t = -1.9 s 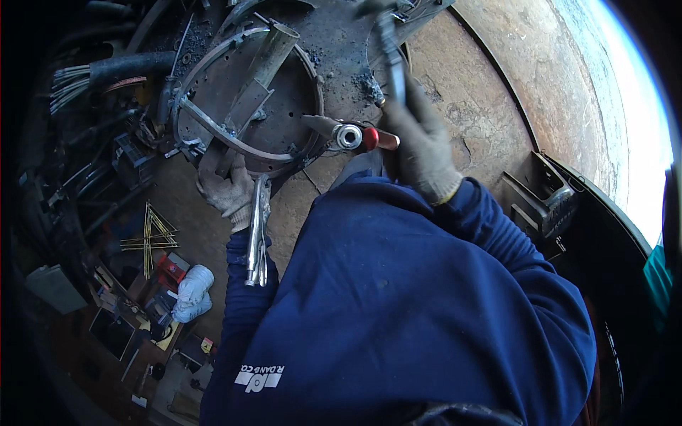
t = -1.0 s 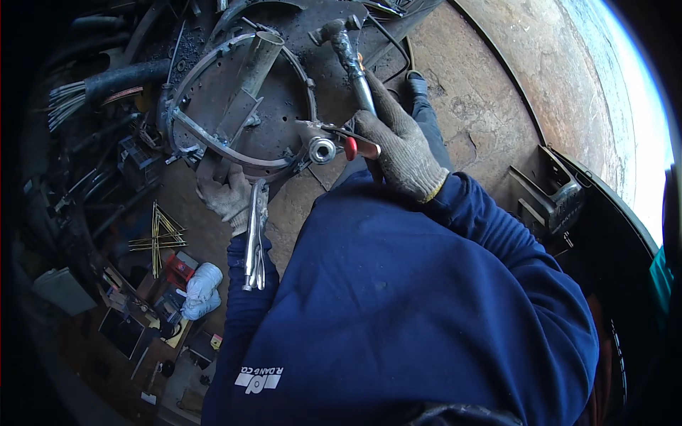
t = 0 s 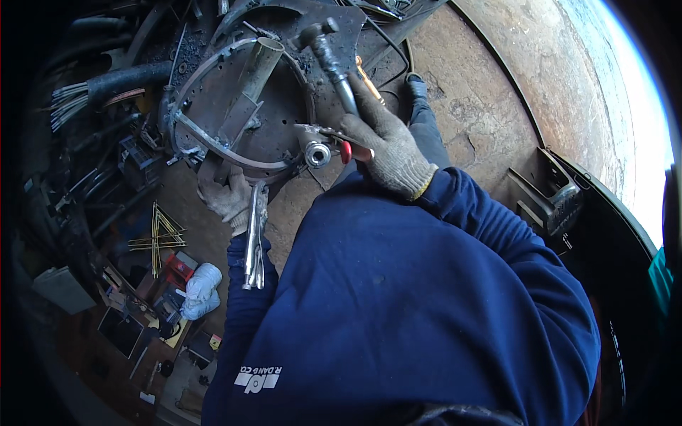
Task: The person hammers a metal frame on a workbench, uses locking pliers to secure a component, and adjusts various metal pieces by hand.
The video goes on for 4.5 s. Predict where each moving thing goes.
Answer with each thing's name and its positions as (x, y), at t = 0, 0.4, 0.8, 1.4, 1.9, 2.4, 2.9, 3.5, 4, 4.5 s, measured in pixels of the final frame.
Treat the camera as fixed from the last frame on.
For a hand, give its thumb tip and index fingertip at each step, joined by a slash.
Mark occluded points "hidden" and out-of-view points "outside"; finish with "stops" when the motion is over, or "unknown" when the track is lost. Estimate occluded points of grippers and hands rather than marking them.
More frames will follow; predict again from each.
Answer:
ball-peen hammer: (340, 82) (366, 67) (329, 84) (351, 65) (369, 73) (427, 57) (436, 7) (447, 0) (510, 32) (477, 38)
left hand: (237, 159)/(217, 157) (236, 159)/(218, 155) (237, 157)/(218, 152) (236, 158)/(216, 153) (239, 161)/(219, 157) (245, 157)/(221, 152) (212, 163)/(190, 146) (204, 160)/(184, 142) (218, 174)/(204, 160) (220, 168)/(200, 153)
right hand: (344, 120)/(351, 78) (355, 110)/(369, 66) (338, 123)/(344, 83) (351, 110)/(357, 68) (375, 115)/(379, 77) (429, 97)/(432, 69) (446, 49)/(439, 24) (468, 56)/(442, 24) (509, 68)/(494, 47) (477, 72)/(470, 53)

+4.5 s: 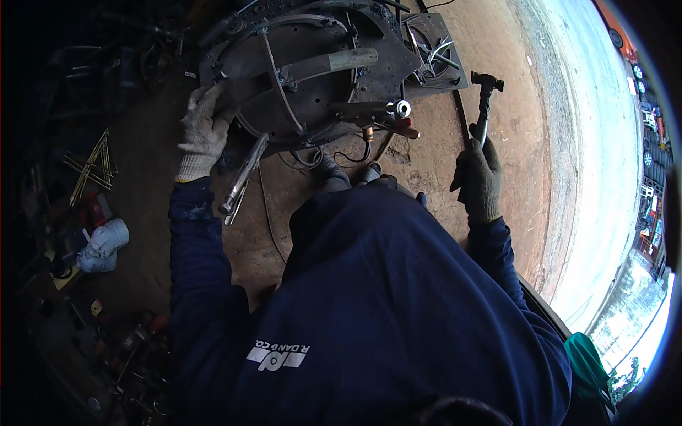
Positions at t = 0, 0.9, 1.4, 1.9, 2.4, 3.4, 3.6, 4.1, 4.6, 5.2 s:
ball-peen hammer: (483, 119) (466, 106) (463, 105) (462, 106) (465, 112) (374, 228) (369, 236) (419, 191) (451, 132) (435, 95)
left hand: (232, 107)/(227, 82) (224, 98)/(226, 81) (222, 102)/(222, 85) (229, 107)/(227, 83) (231, 99)/(228, 76) (237, 89)/(239, 68) (239, 100)/(239, 79) (229, 103)/(226, 80) (242, 108)/(229, 90) (257, 106)/(251, 88)
right hand: (473, 140)/(470, 128) (461, 130)/(452, 120) (458, 129)/(445, 126) (452, 125)/(450, 116) (458, 131)/(452, 125) (361, 247)/(367, 244) (356, 253)/(362, 250) (407, 209)/(408, 209) (444, 155)/(441, 153) (432, 123)/(426, 112)

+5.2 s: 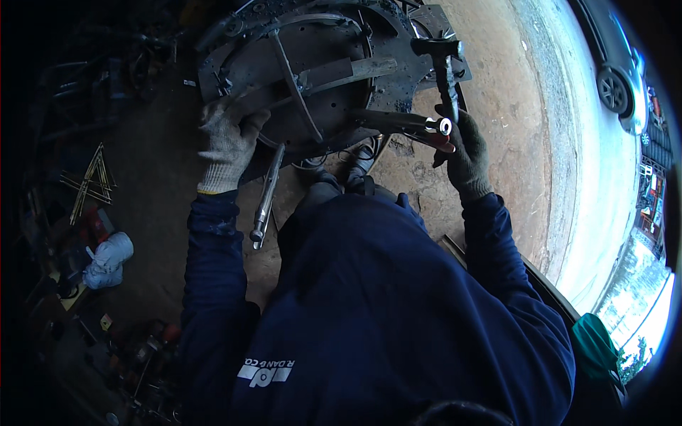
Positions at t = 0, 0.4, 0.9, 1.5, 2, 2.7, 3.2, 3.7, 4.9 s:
ball-peen hammer: (449, 94) (421, 101) (471, 91) (467, 72) (423, 91) outside (170, 20) (201, 163) (189, 173)
left hand: (263, 114)/(255, 95) (258, 117)/(254, 95) (249, 121)/(244, 102) (254, 117)/(245, 100) (258, 119)/(250, 102) (190, 93)/(178, 74) (176, 90)/(147, 52) (202, 204)/(209, 201) (199, 213)/(217, 208)
right hand: (448, 124)/(439, 111) (421, 130)/(421, 109) (465, 112)/(453, 95) (466, 97)/(447, 81) (427, 116)/(424, 116) (470, 13)/outside (127, 23)/(161, 12) (379, 31)/(367, 14) (384, 68)/(374, 48)

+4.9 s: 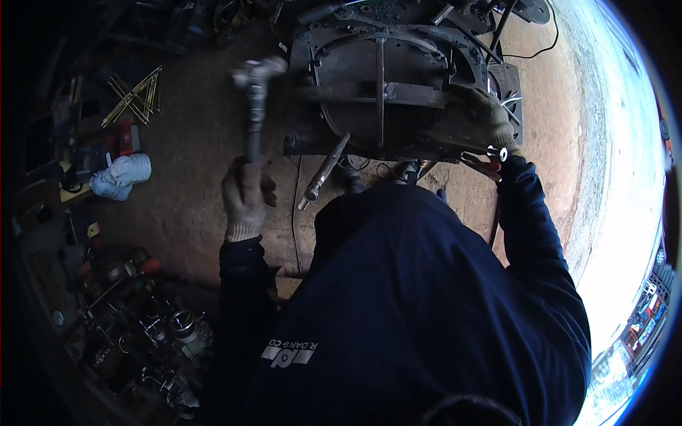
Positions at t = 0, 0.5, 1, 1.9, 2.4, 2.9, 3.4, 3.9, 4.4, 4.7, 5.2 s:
ball-peen hammer: (255, 122) (246, 102) (360, 108) (511, 150) (495, 161) (493, 177) (484, 178) (489, 174) (499, 165) (500, 156) (508, 146)
left hand: (249, 161)/(264, 165) (248, 138)/(258, 145) (447, 15)/outside (321, 107)/(319, 82) (311, 108)/(307, 85) (335, 111)/(333, 93) (326, 108)/(328, 89) (321, 105)/(321, 81) (306, 101)/(317, 74) (313, 103)/(323, 78) (326, 107)/(327, 75)
right hand: (455, 107)/(452, 86) (450, 106)/(450, 88) (542, 9)/outside (497, 149)/(490, 143) (483, 164)/(482, 158) (483, 176)/(480, 172) (475, 179)/(472, 177) (480, 174)/(477, 174) (487, 170)/(485, 164) (490, 162)/(487, 157) (508, 153)/(491, 143)

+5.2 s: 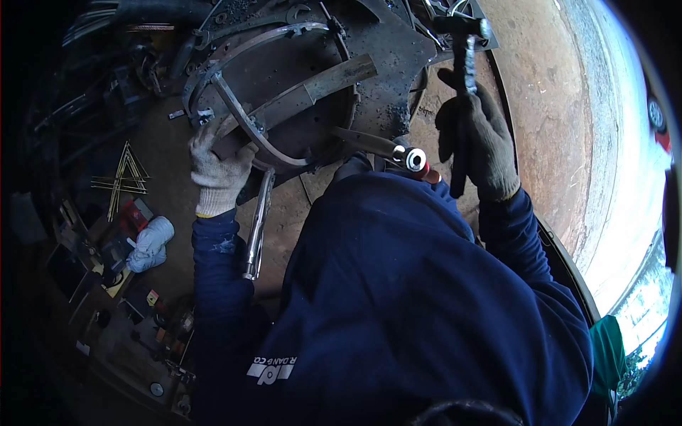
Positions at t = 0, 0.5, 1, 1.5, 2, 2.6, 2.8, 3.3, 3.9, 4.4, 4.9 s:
ball-peen hammer: (466, 83) (474, 40) (441, 60) (443, 49) (423, 59) (441, 50) (464, 20) (110, 112) (202, 51) (139, 48) (177, 163)
left hand: (249, 138)/(222, 119) (245, 136)/(224, 117) (254, 135)/(228, 111) (267, 132)/(245, 109) (268, 132)/(255, 104) (273, 127)/(252, 103) (270, 133)/(251, 106) (99, 132)/(137, 71) (195, 67)/(195, 44) (157, 63)/(161, 49) (193, 154)/(193, 149)
right hand: (467, 98)/(444, 85) (480, 67)/(456, 59) (453, 71)/(432, 70) (466, 77)/(454, 83) (444, 73)/(444, 62) (465, 55)/(465, 47) (478, 41)/(481, 17) (160, 182)/(155, 117) (404, 259)/(404, 212) (489, 175)/(482, 147) (405, 61)/(398, 44)

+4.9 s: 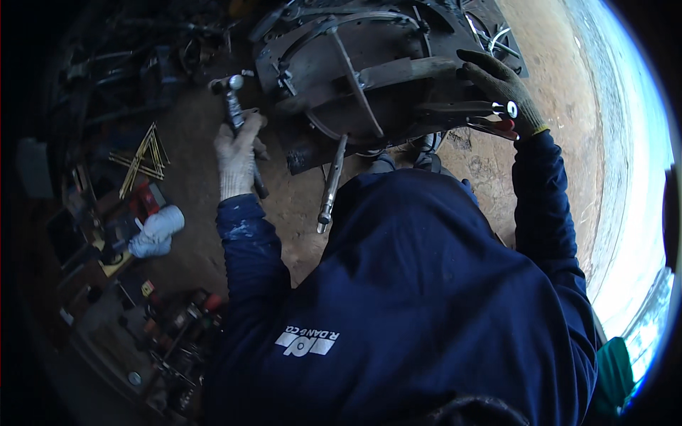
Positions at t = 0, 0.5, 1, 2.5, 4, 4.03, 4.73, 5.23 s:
ball-peen hammer: (237, 119) (266, 110) (266, 108) (270, 23) (259, 34) (259, 34) (259, 34) hidden
left hand: (259, 113)/(255, 111) (287, 107)/(279, 108) (283, 104)/(281, 106) (316, 53)/(309, 38) (305, 74)/(269, 53) (303, 78)/(268, 55) (296, 77)/(273, 45) unknown
right hand: (470, 67)/(461, 55) (455, 65)/(448, 55) (457, 61)/(449, 55) (497, 150)/(495, 147) (489, 55)/(485, 55) (492, 45)/(486, 42) outside unknown

